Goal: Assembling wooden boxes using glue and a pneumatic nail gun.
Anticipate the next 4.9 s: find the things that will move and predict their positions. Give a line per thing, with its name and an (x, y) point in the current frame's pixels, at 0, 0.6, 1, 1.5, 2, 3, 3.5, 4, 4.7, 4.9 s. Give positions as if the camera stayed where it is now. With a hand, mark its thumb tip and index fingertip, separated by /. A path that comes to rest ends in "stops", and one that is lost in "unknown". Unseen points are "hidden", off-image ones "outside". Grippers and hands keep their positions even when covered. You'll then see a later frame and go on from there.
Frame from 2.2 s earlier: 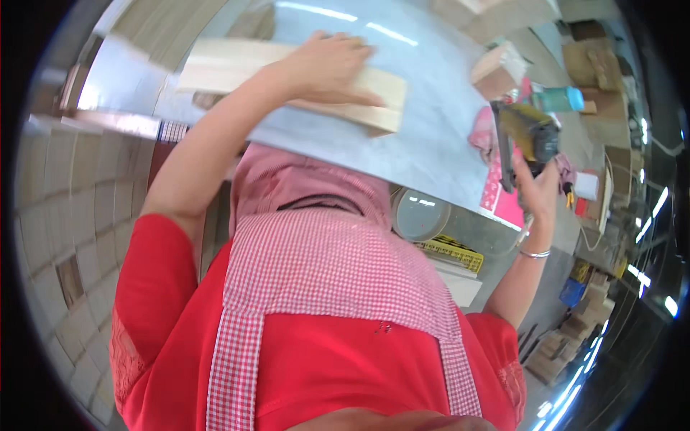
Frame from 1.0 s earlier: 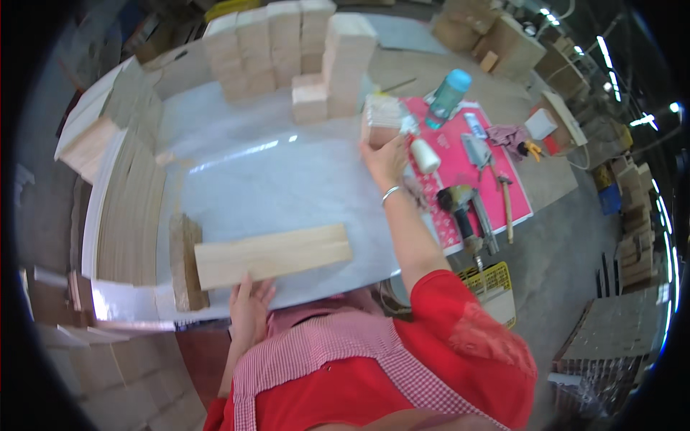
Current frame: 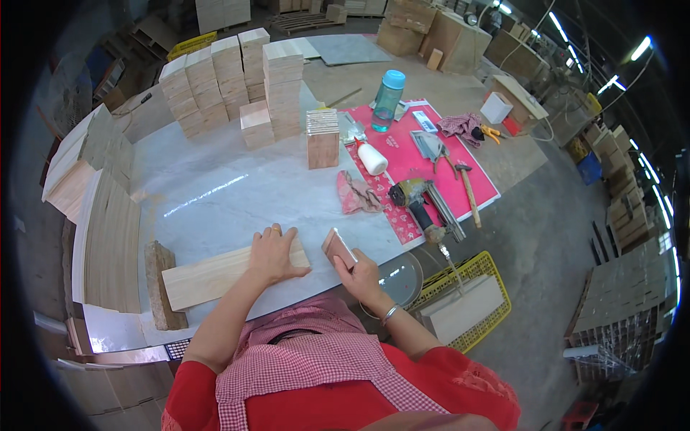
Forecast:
long wooden board with end piece: (237, 272) (227, 268) (229, 264) (230, 264) (230, 265) (233, 264) (234, 263) stops
small wooden end piece: (339, 250) (303, 242) (302, 244) (302, 245) (302, 246) (302, 244) (301, 245) (299, 245) (299, 246) (299, 239)
left hand: (305, 271)/(291, 231) (297, 262)/(280, 216) (298, 265)/(285, 219) (300, 265)/(286, 220) (301, 266)/(287, 221) (302, 268)/(288, 222) (300, 268)/(286, 223) (298, 268)/(284, 223) (299, 268)/(285, 223) (298, 260)/(285, 216)
right hand: (337, 260)/(343, 259) (303, 261)/(301, 232) (302, 265)/(299, 234) (302, 265)/(299, 234) (301, 267)/(299, 234) (360, 196)/(362, 186) (298, 222)/(291, 233) (287, 225)/(294, 241) (293, 240)/(285, 235) (304, 261)/(287, 231)

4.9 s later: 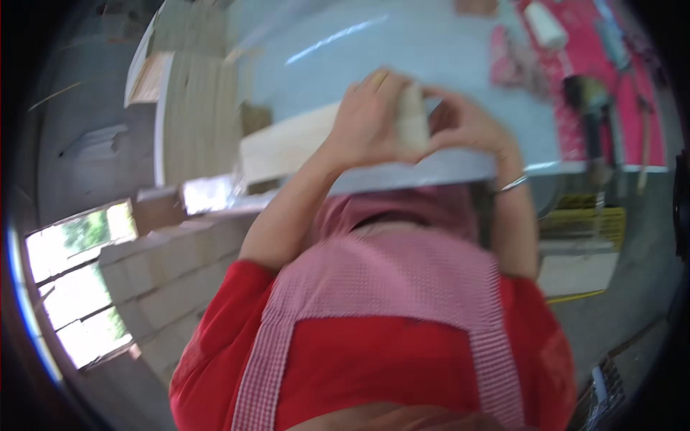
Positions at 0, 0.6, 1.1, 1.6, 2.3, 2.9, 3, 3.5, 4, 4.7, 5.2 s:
small wooden end piece: (427, 116) (422, 140) (421, 137) (424, 133) (430, 138) (436, 142) (434, 147) (428, 150) stops
pneumatic nail gun: (591, 114) (591, 114) (591, 114) (591, 114) (585, 117) (508, 141) (501, 142) (470, 148) (449, 144) (418, 97) (524, 86)
left hand: (420, 145)/(411, 85) (415, 158)/(407, 98) (417, 154)/(408, 96) (420, 156)/(410, 97) (426, 158)/(415, 97) (444, 148)/(423, 89) (444, 148)/(420, 91) (421, 138)/(394, 89) (436, 153)/(407, 94) (444, 153)/(412, 102) (391, 138)/(361, 96)
right hand: (427, 147)/(414, 101) (420, 167)/(421, 135) (424, 157)/(431, 140) (478, 153)/(497, 123) (583, 137)/(596, 124) (533, 164)/(537, 118) (531, 173)/(534, 124) (514, 168)/(523, 129) (521, 159)/(513, 110) (502, 98)/(500, 61) (565, 95)/(570, 65)

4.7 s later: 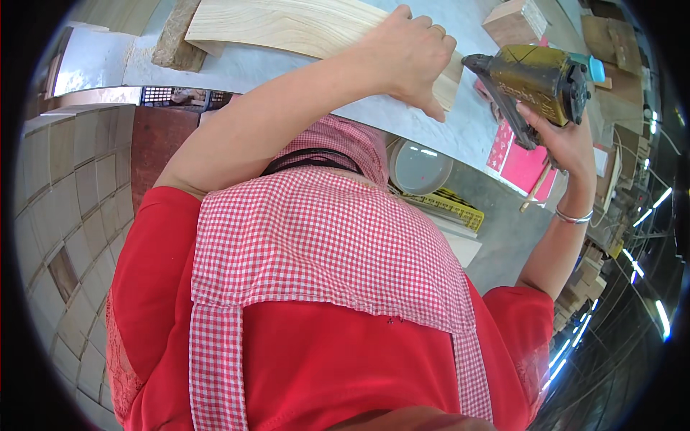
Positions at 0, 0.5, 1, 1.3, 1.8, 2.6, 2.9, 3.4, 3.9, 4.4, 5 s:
long wooden board with end piece: (330, 30) (327, 29) (341, 58) (336, 61) (351, 64) (381, 67) (384, 69) (380, 68) (381, 61) (367, 58) (335, 44)
small wooden end piece: (426, 99) (429, 98) (472, 69) (460, 87) (455, 92) (474, 92) (479, 91) (480, 89) (477, 89) (467, 92) (457, 76)
pneumatic nail gun: (533, 86) (559, 124) (524, 144) stops
white glue bottle with red nozzle: (524, 74) (524, 74) (524, 74) (526, 75) (554, 92) (354, 31) (339, 33) (329, 19) outside (531, 62) (519, 147)
left hand: (434, 109)/(430, 52) (398, 68)/(389, 13) (372, 89)/(372, 82) (368, 91)/(376, 54) (378, 94)/(385, 53) (374, 82)/(368, 39) (376, 83)/(371, 41) (377, 82)/(377, 35) (374, 84)/(373, 40) (362, 79)/(365, 36) (328, 65)/(329, 19)
right hand: (522, 109)/(529, 87) (542, 131)/(551, 117) (506, 155)/(525, 153) (525, 83)/(547, 90) (558, 96)/(553, 101) (378, 28)/(408, 7) (355, 49)/outside (346, 49)/outside (355, 8)/outside (566, 94)/(541, 62) (522, 154)/(544, 136)

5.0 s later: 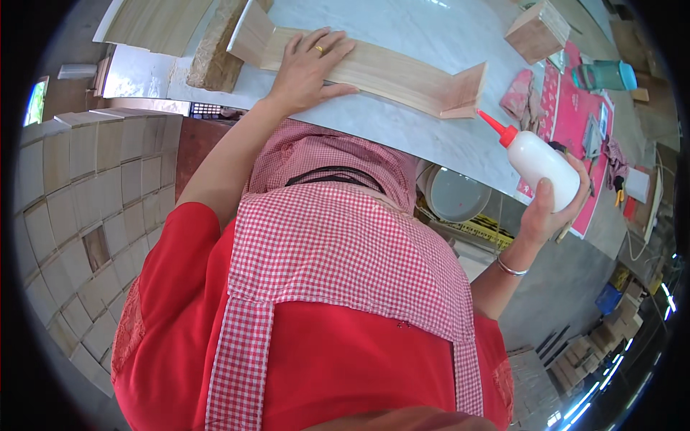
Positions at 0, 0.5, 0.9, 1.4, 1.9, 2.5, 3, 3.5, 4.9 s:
long wooden board with end piece: (359, 68) (359, 68) (361, 68) (352, 65) (345, 74) stops
small wooden end piece: (465, 92) (466, 89) (469, 90) (459, 90) (454, 93) (454, 93) (454, 93) (454, 93) (447, 82)
white glue bottle with red nozzle: (540, 168) (537, 157) (544, 121) (563, 96) (552, 87) (555, 90) stops
long pale wooden board: hidden hidden hidden hidden outside hidden outside outside (340, 33)
left hand: (353, 88)/(351, 44) (348, 90)/(349, 43) (350, 92)/(350, 46) (347, 96)/(348, 49) outside unknown
right hand: (545, 177)/(572, 156) (541, 163)/(569, 142) (546, 122)/(575, 112) (556, 94)/(571, 109) (557, 90)/(566, 95) (565, 82)/(573, 82) (508, 16)/(481, 8) (475, 49)/(497, 30) (413, 117)/(447, 61)

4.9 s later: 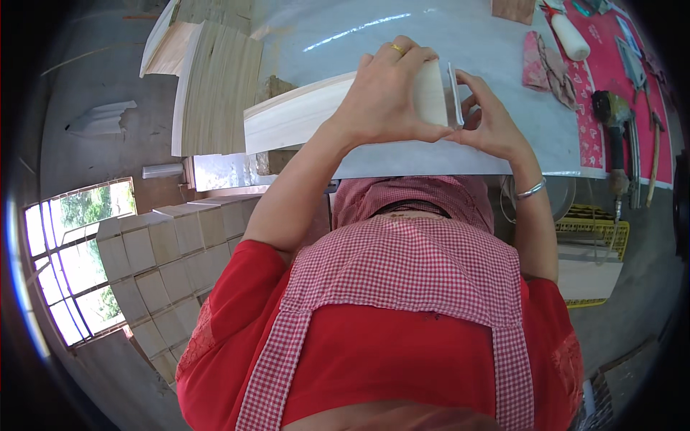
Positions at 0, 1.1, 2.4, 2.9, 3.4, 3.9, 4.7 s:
small wooden end piece: (455, 95) (456, 101) (459, 109) hidden hidden hidden hidden
pneumatic nail gun: (616, 127) (616, 127) (616, 127) (616, 127) (616, 127) (616, 118) (570, 108)
long pale wooden board: (343, 102) (354, 103) (358, 101) (357, 102) (359, 104) (359, 96) (363, 93)
left hand: (438, 127)/(431, 57) (448, 129)/(442, 61) (445, 121)/(438, 56) (443, 124)/(439, 59) (447, 122)/(441, 59) (462, 118)/(450, 57) (456, 112)/(441, 54)
right hand: (448, 140)/(452, 73) (447, 144)/(449, 74) (445, 170)/(462, 121) (444, 113)/(461, 64) (460, 173)/(467, 124) (612, 141)/(630, 131) (579, 142)/(588, 101)

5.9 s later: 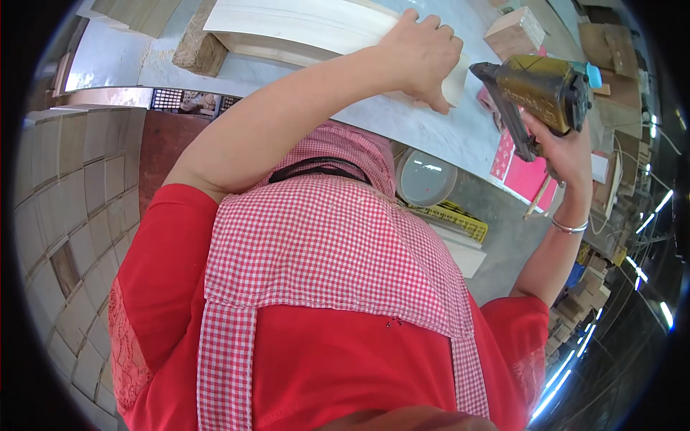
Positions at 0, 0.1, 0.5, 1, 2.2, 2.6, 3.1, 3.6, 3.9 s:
long wooden board with end piece: (321, 62) (321, 62) (321, 62) (321, 62) (372, 95) (362, 87) stops
small wooden end piece: hidden hidden hidden (433, 104) (461, 126) stops
pneumatic nail gun: (536, 97) (536, 90) (532, 80) (547, 111) (543, 89) (512, 47) (486, 32) stops
long pale wooden board: (341, 27) (340, 26) (337, 26) (349, 31) (411, 70) (414, 64) (421, 72) stops
left hand: (435, 102)/(442, 49) (437, 102)/(442, 49) (436, 101)/(443, 48) (393, 139)/(398, 131) (350, 88)/(361, 10) (358, 76)/(369, 7) (368, 30)/(385, 31) (375, 21)/(369, 32) (374, 22)/(373, 30)
right hand: (526, 115)/(534, 98) (525, 110)/(536, 91) (524, 102)/(532, 84) (539, 125)/(550, 108) (539, 127)/(563, 99) (515, 90)/(519, 55) (494, 82)/(495, 40) (496, 83)/(498, 43) (502, 82)/(500, 44)

